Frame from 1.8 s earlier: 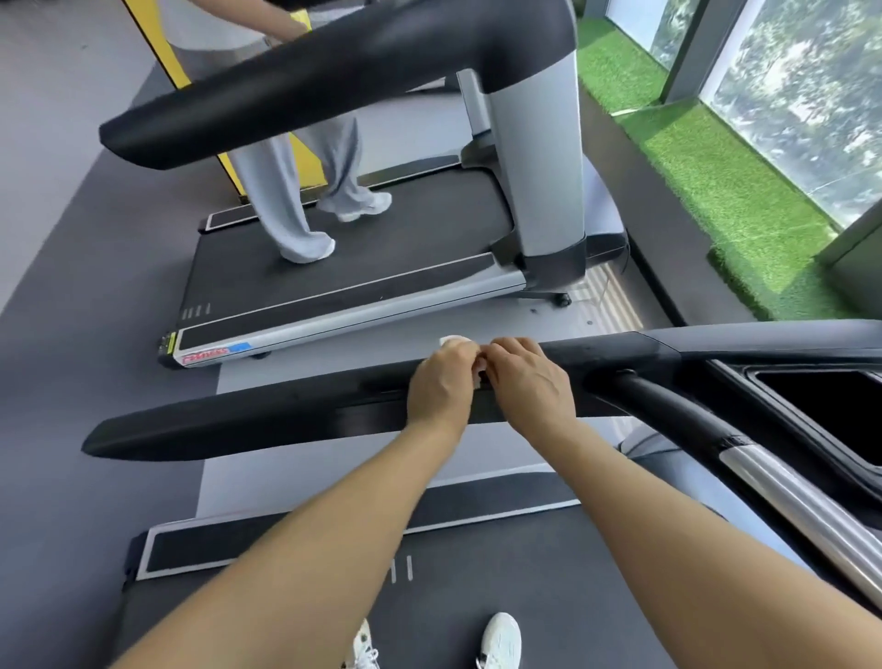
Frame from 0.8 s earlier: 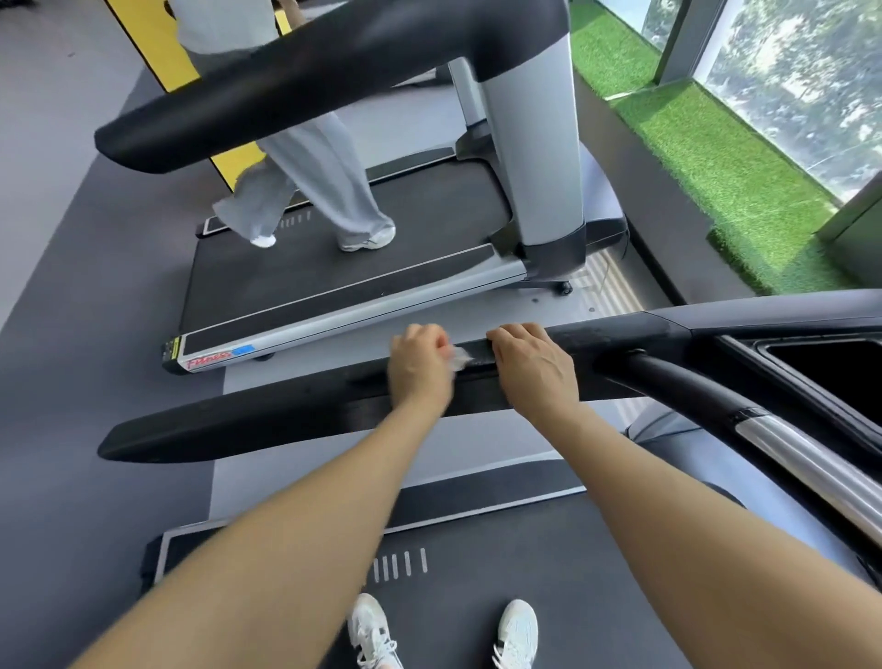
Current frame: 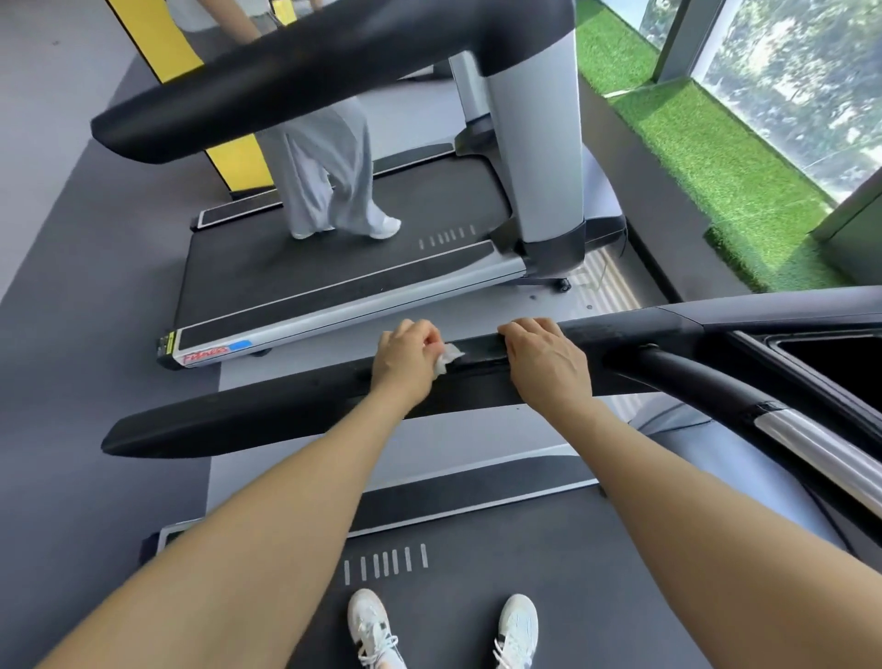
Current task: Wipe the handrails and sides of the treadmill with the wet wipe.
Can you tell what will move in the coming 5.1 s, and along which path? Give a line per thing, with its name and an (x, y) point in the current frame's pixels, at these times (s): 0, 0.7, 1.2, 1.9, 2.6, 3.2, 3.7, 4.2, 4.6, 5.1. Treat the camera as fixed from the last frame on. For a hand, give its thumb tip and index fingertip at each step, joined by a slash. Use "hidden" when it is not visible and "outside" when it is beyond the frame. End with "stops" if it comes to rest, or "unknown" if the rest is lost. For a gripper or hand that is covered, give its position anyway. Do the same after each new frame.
white wet wipe: (445, 357) (356, 367) (345, 369) (277, 384) (314, 371) (263, 381) (223, 392) (273, 386) (281, 390) (226, 394)
left hand: (431, 337)/(434, 347) (342, 350)/(344, 360) (332, 351)/(332, 363) (262, 369)/(265, 378) (285, 361)/(295, 369) (242, 371)/(251, 379) (211, 378)/(216, 387) (253, 375)/(260, 381) (264, 378)/(271, 384) (199, 393)/(210, 396)
right hand: (520, 337)/(505, 329) (520, 338)/(503, 328) (429, 356)/(416, 358) (430, 360)/(413, 358) (428, 359)/(412, 352) (413, 364)/(401, 359) (366, 371)/(352, 358) (364, 373)/(354, 371) (292, 380)/(291, 385) (289, 387)/(284, 386)

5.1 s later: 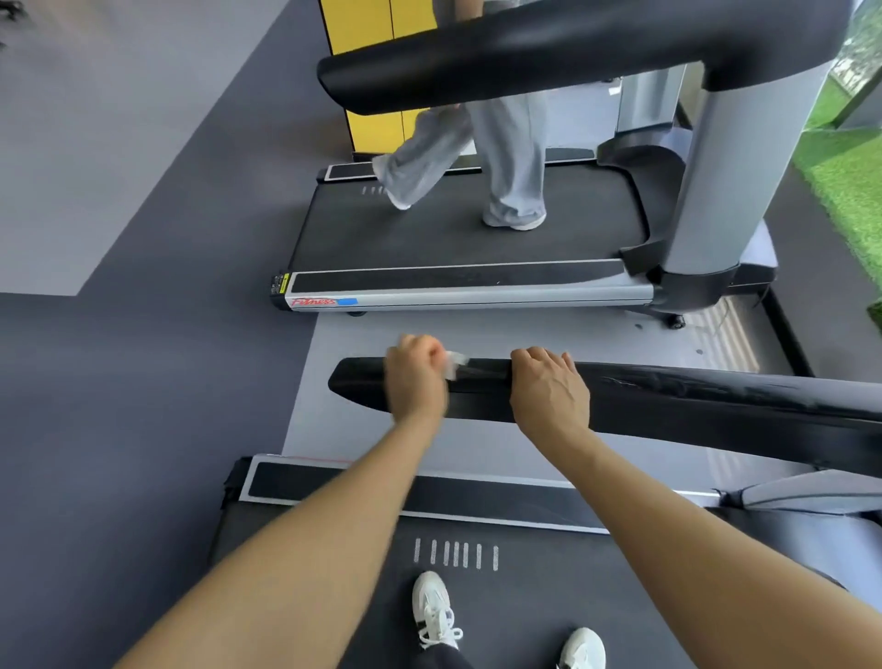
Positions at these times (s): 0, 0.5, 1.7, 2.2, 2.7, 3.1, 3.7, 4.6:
white wet wipe: (455, 363) (375, 362) (596, 391) (633, 380) (600, 370) (617, 367) (736, 403) hidden
left hand: (429, 355)/(439, 360) (354, 352)/(362, 355) (577, 368)/(581, 378) (604, 366)/(612, 370) (579, 359)/(588, 365) (605, 352)/(613, 364) (735, 376)/(738, 382) (821, 380)/(839, 375)
right hand: (532, 374)/(518, 371) (502, 373)/(489, 366) (644, 366)/(631, 357) (753, 394)/(735, 388) (749, 390)/(733, 388) (754, 389)/(735, 379) (774, 387)/(748, 381) outside

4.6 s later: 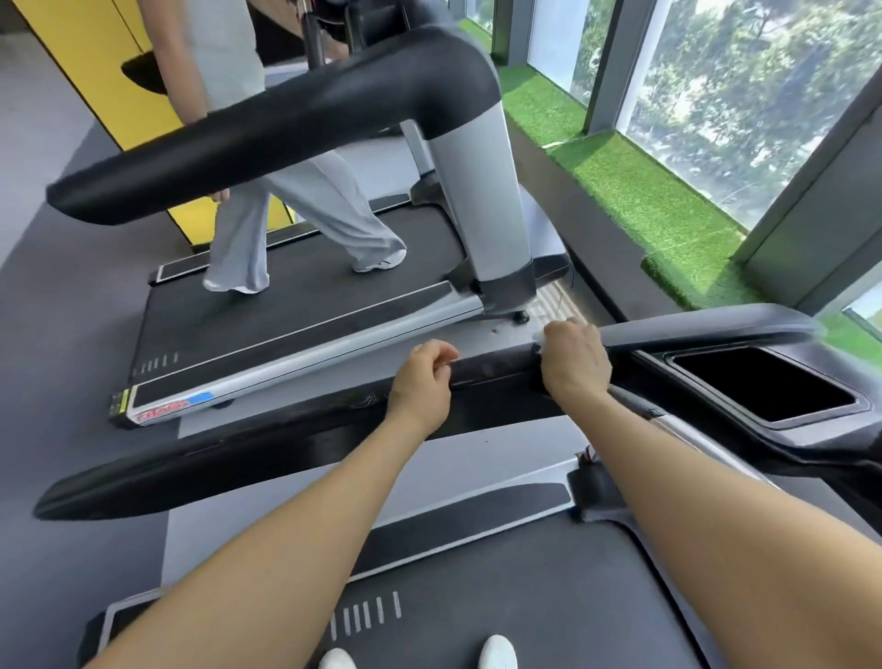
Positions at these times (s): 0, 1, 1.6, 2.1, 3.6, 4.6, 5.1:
white wet wipe: hidden hidden hidden hidden (474, 405) (480, 412) (493, 417)
left hand: (439, 363)/(456, 354) (196, 455)/(220, 423) (72, 515)/(68, 472) (29, 546)/(31, 503) (441, 387)/(472, 369) (463, 389)/(495, 365) (462, 390)/(493, 364)
right hand: (563, 335)/(552, 338) (345, 411)/(338, 414) (155, 454)/(152, 462) (55, 499)/(60, 497) (485, 397)/(497, 391) (479, 416)/(475, 414) (475, 427)/(505, 411)

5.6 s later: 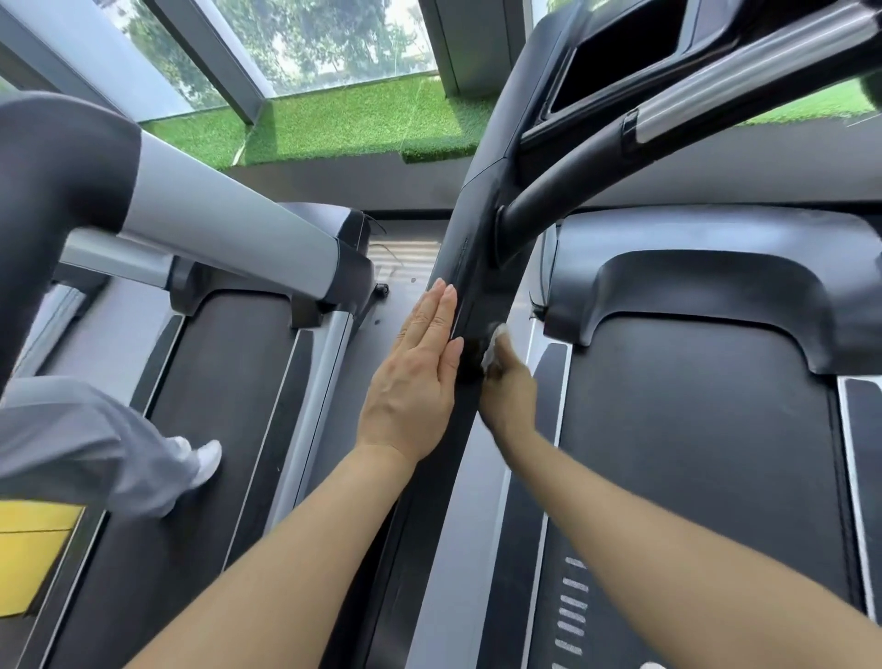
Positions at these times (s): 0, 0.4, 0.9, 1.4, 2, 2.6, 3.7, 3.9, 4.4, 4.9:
white wet wipe: (493, 343) (514, 273) (506, 284) (485, 281) (487, 286) (493, 314) (495, 339) (485, 366) (457, 452) (436, 494)
left hand: (455, 337)/(450, 282) (453, 336)/(448, 281) (453, 336)/(449, 282) (453, 334)/(447, 282) (453, 335)/(447, 282) (451, 333)/(446, 283) (451, 334)/(446, 283) (450, 334)/(445, 284) (453, 332)/(448, 283) (411, 439)/(416, 382)
right hand: (493, 357)/(496, 330) (509, 309)/(501, 271) (507, 322)/(491, 284) (488, 282)/(480, 260) (486, 294)/(479, 270) (497, 330)/(490, 318) (486, 364)/(487, 330) (485, 382)/(480, 356) (454, 471)/(461, 423) (430, 522)/(441, 466)

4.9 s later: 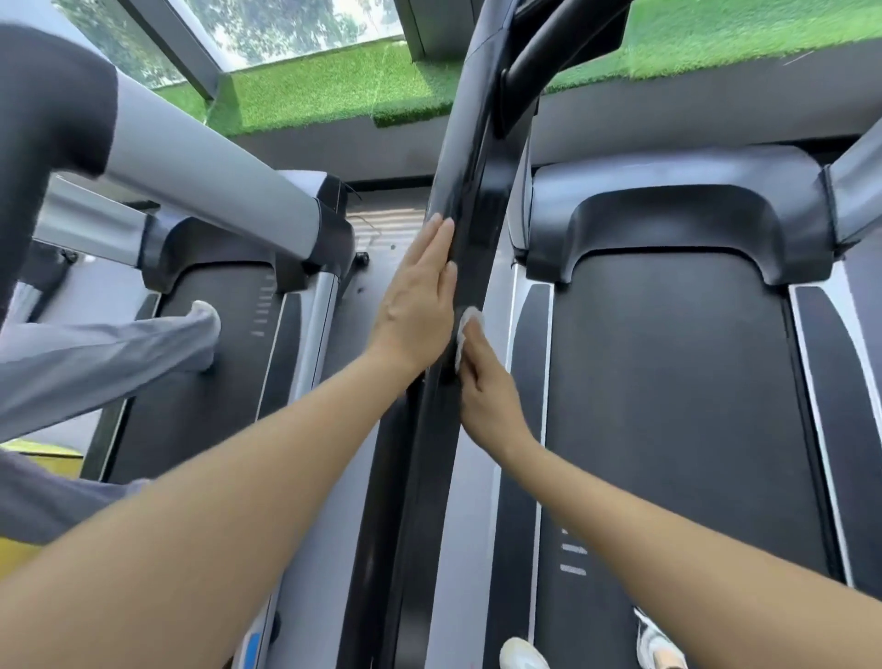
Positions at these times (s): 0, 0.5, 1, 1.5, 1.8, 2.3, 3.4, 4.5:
white wet wipe: (466, 330) (460, 299) (468, 279) (475, 269) (488, 198) (482, 275) (472, 322) (465, 363)
left hand: (446, 261)/(445, 215) (437, 303)/(438, 254) (438, 305)/(438, 253) (440, 304)/(438, 255) (438, 306)/(436, 257) (440, 305)/(438, 256) (437, 298)/(438, 253) (412, 401)/(403, 348)
right hand: (463, 352)/(467, 308) (454, 334)/(462, 286) (461, 304)/(469, 261) (469, 285)/(472, 255) (483, 202)/(476, 188) (483, 287)/(469, 278) (479, 337)/(474, 320) (462, 394)/(455, 352)

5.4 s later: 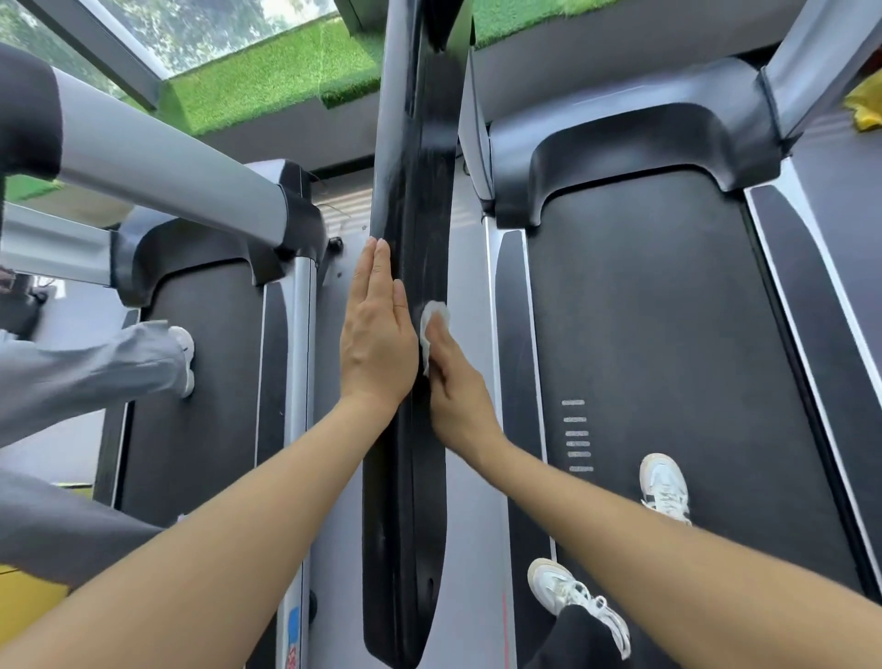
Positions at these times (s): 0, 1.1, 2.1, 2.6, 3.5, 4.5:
white wet wipe: (431, 326) (417, 250) (420, 253) (425, 281) (433, 443) (436, 358)
left hand: (392, 279)/(376, 237) (393, 281)/(376, 238) (393, 279)/(377, 238) (392, 280)/(376, 239) (390, 288)/(375, 249) (393, 476)/(368, 423)
right hand: (430, 360)/(430, 306) (421, 295)/(415, 244) (415, 281)/(417, 236) (428, 302)/(410, 278) (436, 474)/(421, 421) (458, 394)/(427, 358)

